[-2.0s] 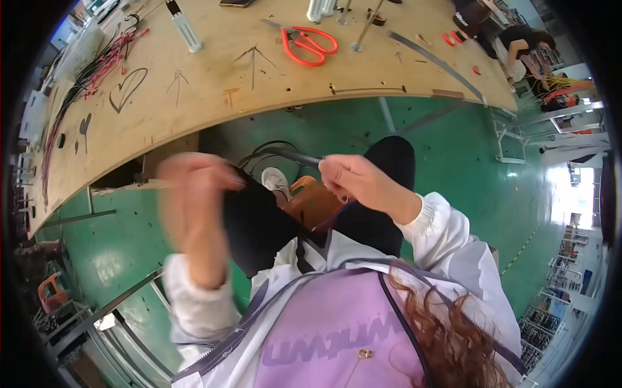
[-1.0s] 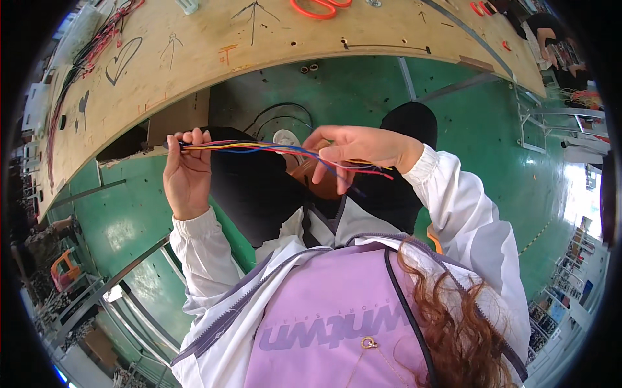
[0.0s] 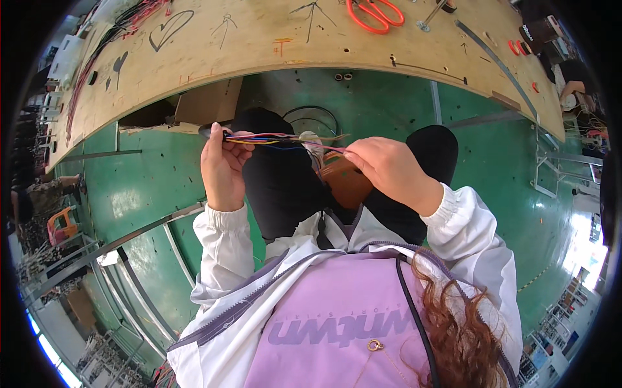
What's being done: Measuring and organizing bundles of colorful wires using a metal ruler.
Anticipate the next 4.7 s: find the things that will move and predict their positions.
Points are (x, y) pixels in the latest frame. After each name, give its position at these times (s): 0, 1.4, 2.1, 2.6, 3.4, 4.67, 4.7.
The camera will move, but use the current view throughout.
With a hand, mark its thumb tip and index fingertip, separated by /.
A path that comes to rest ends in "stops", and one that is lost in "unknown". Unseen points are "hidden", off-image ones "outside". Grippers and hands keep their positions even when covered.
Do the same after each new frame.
black-sleeved bundle of colorful wires: (243, 138) (215, 125) (205, 138) (212, 144) (207, 147) (263, 134) (263, 135)
left hand: (214, 126)/(229, 134) (188, 120)/(204, 125) (179, 130)/(194, 131) (186, 132)/(202, 136) (178, 136)/(197, 140) (238, 127)/(254, 133) (239, 126)/(254, 133)
right hand: (351, 158)/(352, 154) (294, 155)/(295, 143) (312, 223)/(294, 215) (300, 166)/(308, 166) (285, 128)/(287, 124) (275, 159)/(265, 127) (277, 162)/(267, 129)

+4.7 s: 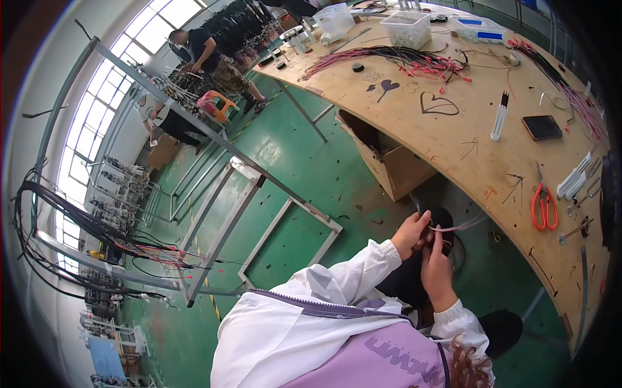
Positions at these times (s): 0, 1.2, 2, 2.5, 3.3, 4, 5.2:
black-sleeved bundle of colorful wires: (433, 229) (433, 220) (415, 249) (429, 274) (442, 282) (445, 287) (428, 293)
left hand: (426, 210)/(429, 222) (417, 220)/(415, 223) (414, 218)/(419, 232) (433, 234)/(425, 254) (443, 246)/(435, 265) (454, 249)/(443, 270) (434, 265)/(434, 288)
right hand: (425, 251)/(439, 228) (439, 229)/(431, 238) (421, 269)/(427, 273) (430, 283)/(434, 287) (443, 294)/(445, 290) (443, 296)/(443, 292) (426, 309)/(428, 313)

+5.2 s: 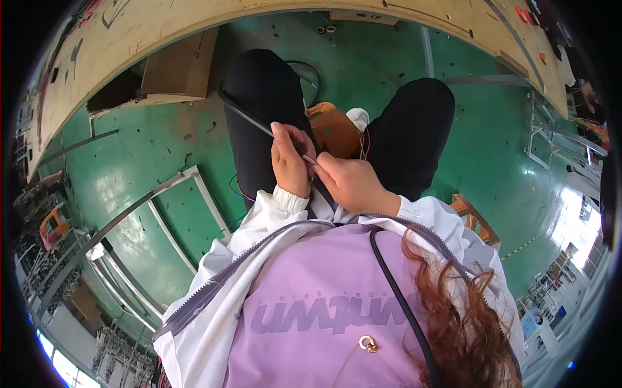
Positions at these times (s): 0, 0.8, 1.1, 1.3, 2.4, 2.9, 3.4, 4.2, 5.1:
black-sleeved bundle of colorful wires: (301, 155) (297, 155) (314, 148) (311, 147) (327, 173) (333, 194) (337, 190) (331, 214) (334, 202)
left hand: (272, 125)/(302, 141) (279, 132)/(300, 156) (299, 137)/(296, 152) (291, 154)/(284, 139) (321, 187)/(310, 173) (327, 208)/(314, 198) (331, 193)/(317, 201) (329, 226)/(316, 212) (331, 212)/(323, 212)
right hand: (319, 169)/(327, 170) (310, 174)/(309, 163) (327, 161)/(333, 163) (332, 162)/(341, 162) (340, 181)/(352, 178) (334, 203)/(336, 210) (344, 205)/(346, 192) (340, 217)/(347, 214) (339, 204)/(343, 198)

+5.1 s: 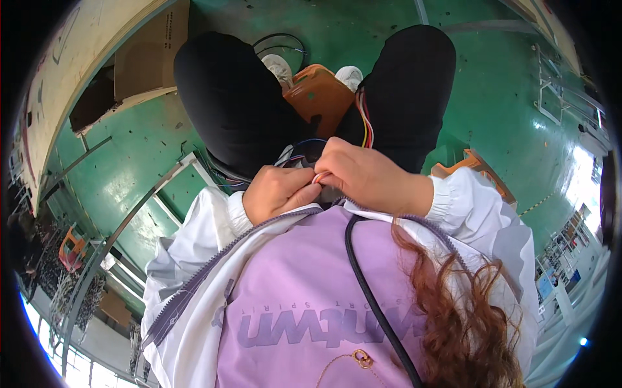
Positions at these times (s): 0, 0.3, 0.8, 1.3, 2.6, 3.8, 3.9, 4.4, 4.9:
black-sleeved bundle of colorful wires: (319, 178) (317, 187) (317, 195) (320, 191) (321, 113) (344, 136) (339, 130) (347, 124) (349, 130)
left hand: (316, 190)/(309, 190) (314, 198)/(310, 190) (312, 206)/(304, 190) (314, 205)/(304, 189) (315, 129)/(299, 142) (324, 157)/(308, 164) (327, 153)/(310, 161) (335, 148)/(317, 155) (335, 153)/(318, 159)
right hand: (323, 180)/(327, 173) (338, 190)/(338, 183) (336, 200)/(342, 193) (326, 200)/(337, 201) (388, 80)/(352, 86) (445, 30)/(424, 16) (442, 29)/(424, 16) (444, 33)/(429, 23) (439, 29)/(424, 20)

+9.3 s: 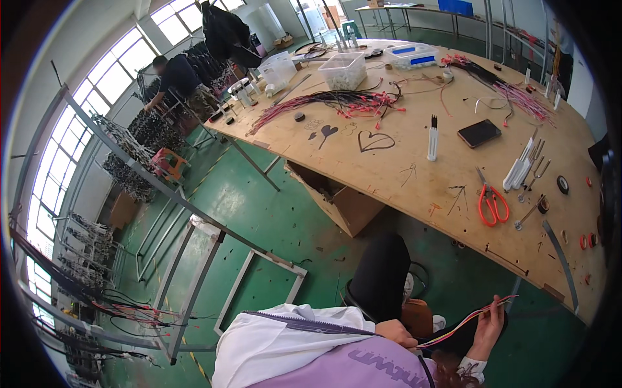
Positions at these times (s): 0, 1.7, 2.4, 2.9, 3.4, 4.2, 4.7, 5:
black-sleeved bundle of colorful wires: (428, 343) (428, 346) (429, 344) (448, 369) (433, 369) (436, 348) stops
left hand: (411, 350)/(402, 345) (411, 353)/(404, 347) (415, 349)/(407, 346) (429, 369)/(425, 365) (457, 344)/(455, 342) (490, 327)/(489, 328) (489, 320)/(488, 325) (488, 319)/(489, 322)
right hand: (496, 303)/(497, 296) (494, 307)/(495, 300) (494, 307)/(497, 298) (523, 332)/(523, 324) (501, 334)/(500, 328) (477, 333)/(475, 333) (479, 330)/(475, 333) (483, 328)/(478, 331)

